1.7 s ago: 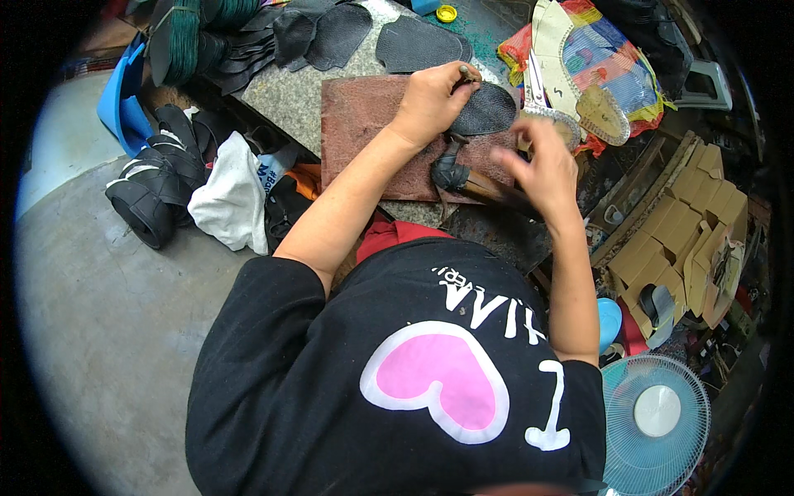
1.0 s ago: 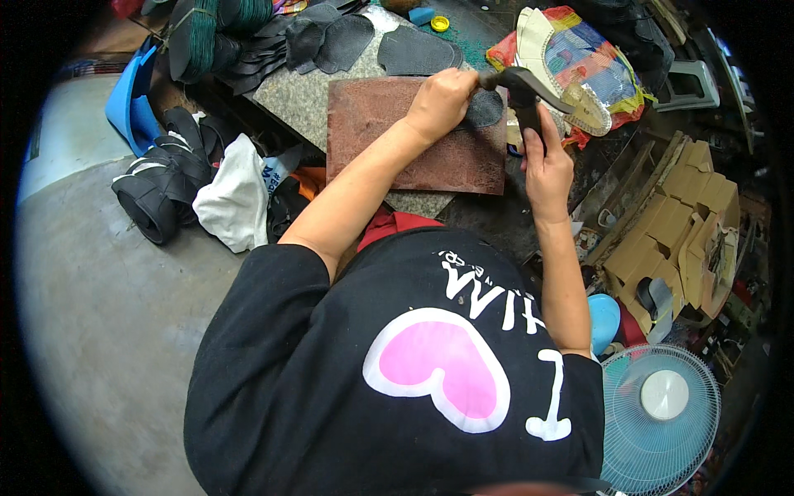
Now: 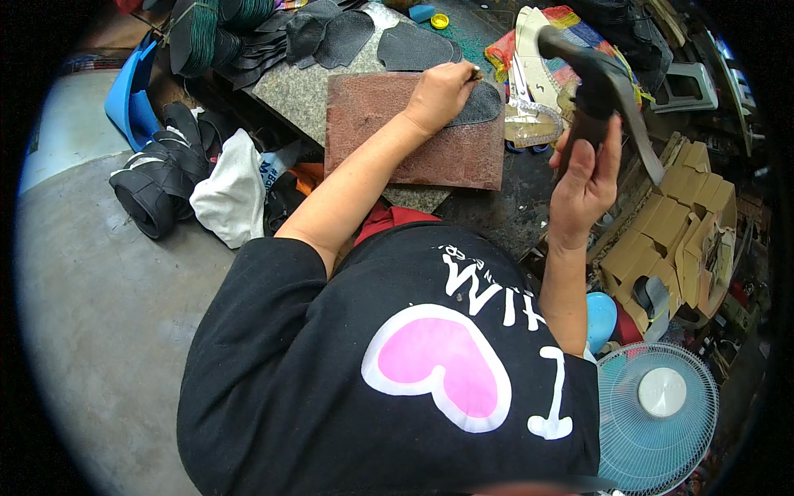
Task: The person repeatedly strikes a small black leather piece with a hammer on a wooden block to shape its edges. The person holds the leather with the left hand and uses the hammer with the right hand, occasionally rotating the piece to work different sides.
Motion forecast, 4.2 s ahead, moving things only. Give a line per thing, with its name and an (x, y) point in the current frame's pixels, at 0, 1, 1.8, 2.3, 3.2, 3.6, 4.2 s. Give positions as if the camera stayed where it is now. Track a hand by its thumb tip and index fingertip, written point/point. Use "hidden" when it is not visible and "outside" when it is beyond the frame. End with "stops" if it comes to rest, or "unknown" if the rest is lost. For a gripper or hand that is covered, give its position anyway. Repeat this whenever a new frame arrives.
hammer with wooden handle and taped head: (593, 109) (470, 139) stops
small black leather piece: (475, 105) (467, 102) (469, 109) (472, 108) (476, 111) (472, 115) (463, 116)
small metal hole punch: (476, 73) (438, 66) (448, 66) (452, 70) (446, 65) (442, 66) (438, 68)
left hand: (476, 81)/(472, 72) (456, 73)/(455, 68) (460, 77)/(460, 73) (460, 82)/(456, 76) (472, 96)/(453, 76) (467, 98)/(450, 78) (460, 97)/(443, 77)
right hand: (562, 139)/(577, 113) (487, 94)/(496, 92) (492, 84)/(494, 85) (487, 88)/(500, 91) (513, 85)/(512, 86) (511, 88)/(508, 89) (497, 90)/(495, 92)

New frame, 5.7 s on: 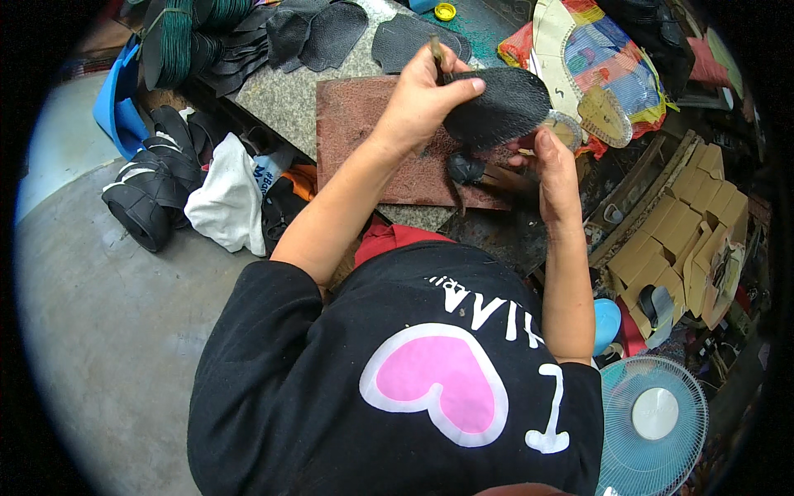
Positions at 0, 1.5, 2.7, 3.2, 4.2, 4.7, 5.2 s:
hammer with wooden handle and taped head: (480, 172) (480, 172) (480, 172) (480, 172) (480, 172) (501, 182) (509, 155)
small black leather piece: (496, 107) (493, 155) (483, 158) (475, 145) (480, 110) (480, 112) (471, 112)
small metal hole punch: (438, 60) (453, 92) (454, 104) (446, 86) (474, 65) (471, 64) (441, 60)
left hand: (481, 90)/(453, 72) (481, 119)/(463, 106) (479, 134)/(463, 115) (476, 115)/(457, 99) (471, 88)/(465, 64) (471, 87)/(458, 64) (455, 68)/(455, 62)
right hand: (526, 129)/(514, 123) (515, 126)/(502, 120) (516, 122)/(508, 125) (511, 114)/(505, 114) (492, 125)/(518, 116) (512, 204)/(514, 180) (511, 180)/(520, 153)

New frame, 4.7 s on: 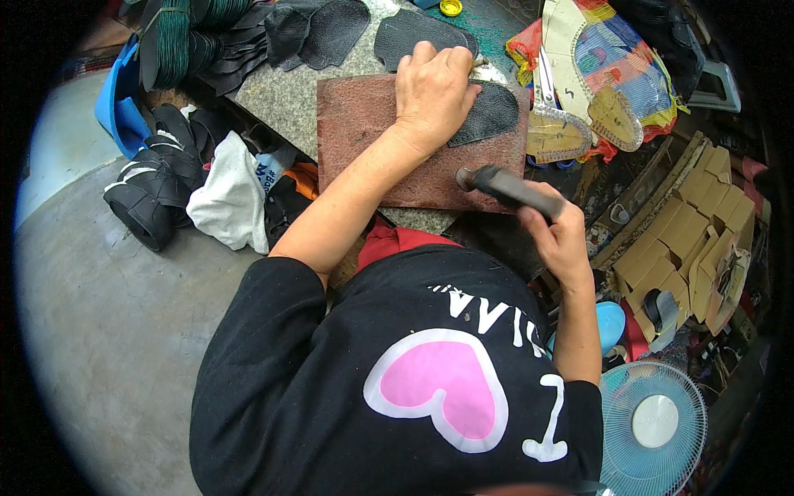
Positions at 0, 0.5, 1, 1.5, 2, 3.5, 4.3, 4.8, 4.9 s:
hammer with wooden handle and taped head: (509, 190) (516, 159) (480, 189) (480, 189) (480, 189) (480, 189) (481, 194) (540, 162) (548, 153)
small metal hole punch: (478, 62) (446, 58) (465, 61) (452, 56) (454, 61) (475, 57) (459, 67) (462, 67) (474, 70)
left hand: (478, 86)/(465, 63) (461, 66)/(462, 60) (469, 85)/(462, 69) (480, 92)/(463, 71) (481, 97)/(465, 74) (478, 88)/(471, 69) (473, 76)/(473, 70) (479, 81)/(476, 69) (482, 83)/(480, 68)
right hand: (519, 208)/(522, 184) (518, 183)/(528, 155) (508, 123)/(526, 105) (517, 93)/(518, 90) (523, 101)/(518, 99) (509, 95)/(515, 99) (496, 210)/(503, 183) (543, 182)/(547, 164) (554, 176)/(557, 158)

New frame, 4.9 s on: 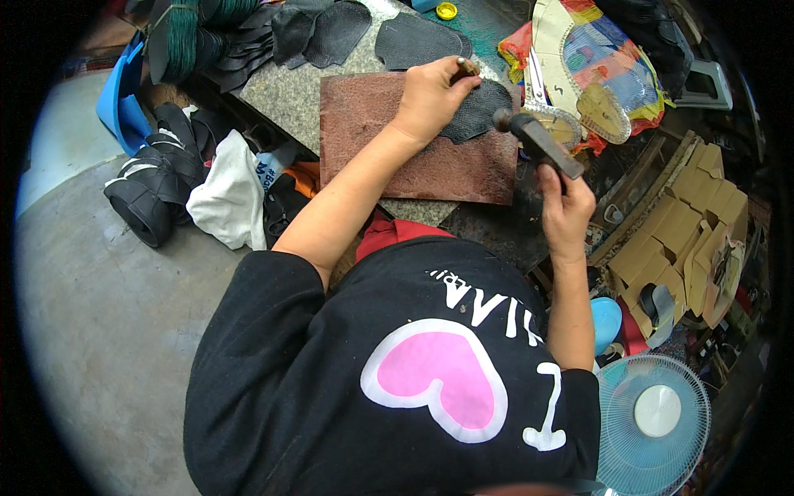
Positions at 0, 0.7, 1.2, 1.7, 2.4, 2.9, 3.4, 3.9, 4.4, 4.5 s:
hammer with wooden handle and taped head: (538, 143) (545, 113) (470, 175) stops
small metal hole punch: (468, 69) (492, 84) (463, 75) (403, 41) (464, 61) (453, 57) (454, 53) (447, 53) (468, 58) (468, 58)
left hand: (476, 81)/(473, 67) (485, 86)/(485, 78) (476, 85)/(472, 77) (418, 38)/(419, 42) (485, 99)/(472, 75) (485, 85)/(464, 68) (478, 80)/(462, 64) (473, 79)/(459, 64) (470, 85)/(457, 66) (468, 86)/(458, 66)
right hand: (545, 165)/(548, 148) (545, 137)/(552, 118) (510, 123)/(525, 108) (519, 102)/(517, 106) (519, 96)/(510, 97) (514, 95)/(508, 92) (511, 88)/(508, 84) (511, 85)/(507, 87) (500, 89)/(510, 92) (499, 89)/(511, 92)

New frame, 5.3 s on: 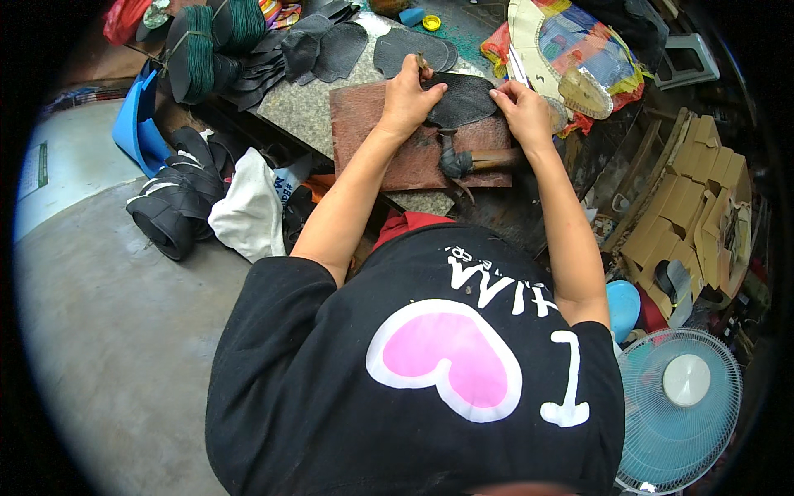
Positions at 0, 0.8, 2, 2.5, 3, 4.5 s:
small black leather piece: (459, 100) (472, 102) (493, 168) (487, 172) (487, 174) (463, 114)
small metal hole punch: (423, 67) (415, 80) (432, 113) (449, 120) (447, 126) (427, 66)
left hand: (446, 86)/(422, 71) (453, 100)/(432, 83) (465, 140)/(445, 127) (480, 157)/(460, 135) (480, 162)/(458, 134) (461, 91)/(441, 74)
right hand: (491, 92)/(498, 92) (495, 107)/(493, 112) (510, 157)/(501, 146) (502, 146)/(496, 142) (504, 141)/(496, 141) (487, 86)/(486, 90)

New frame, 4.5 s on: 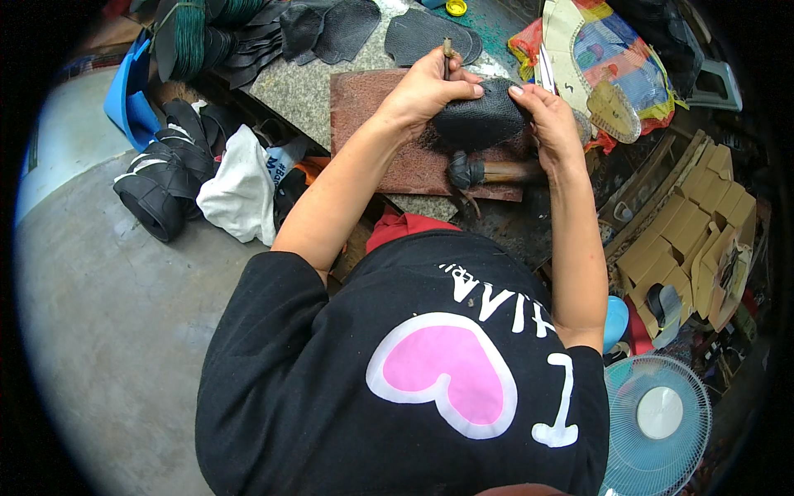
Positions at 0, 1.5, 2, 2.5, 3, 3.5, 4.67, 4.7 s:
hammer with wooden handle and taped head: (480, 172) (480, 172) (480, 172) (480, 172) (480, 172) (480, 172) (529, 133) (528, 133)
small black leather piece: (480, 117) (504, 195) (498, 194) (482, 138) (483, 128) (481, 116) stops
small metal hole punch: (447, 57) (476, 108) (469, 114) (452, 73) (457, 64) (473, 58) (459, 69) (458, 68)
left hand: (481, 91)/(461, 68) (508, 161)/(485, 125) (503, 160)/(480, 130) (487, 107)/(465, 88) (488, 97)/(466, 76) (474, 89)/(465, 65) (471, 80)/(471, 71) (470, 79)/(471, 71)
right hand: (511, 89)/(509, 92) (544, 160)/(524, 148) (536, 156)/(515, 146) (512, 106)/(504, 107) (510, 100)/(502, 102) (501, 99)/(512, 91) (532, 159)/(548, 142) (531, 159)/(548, 142)

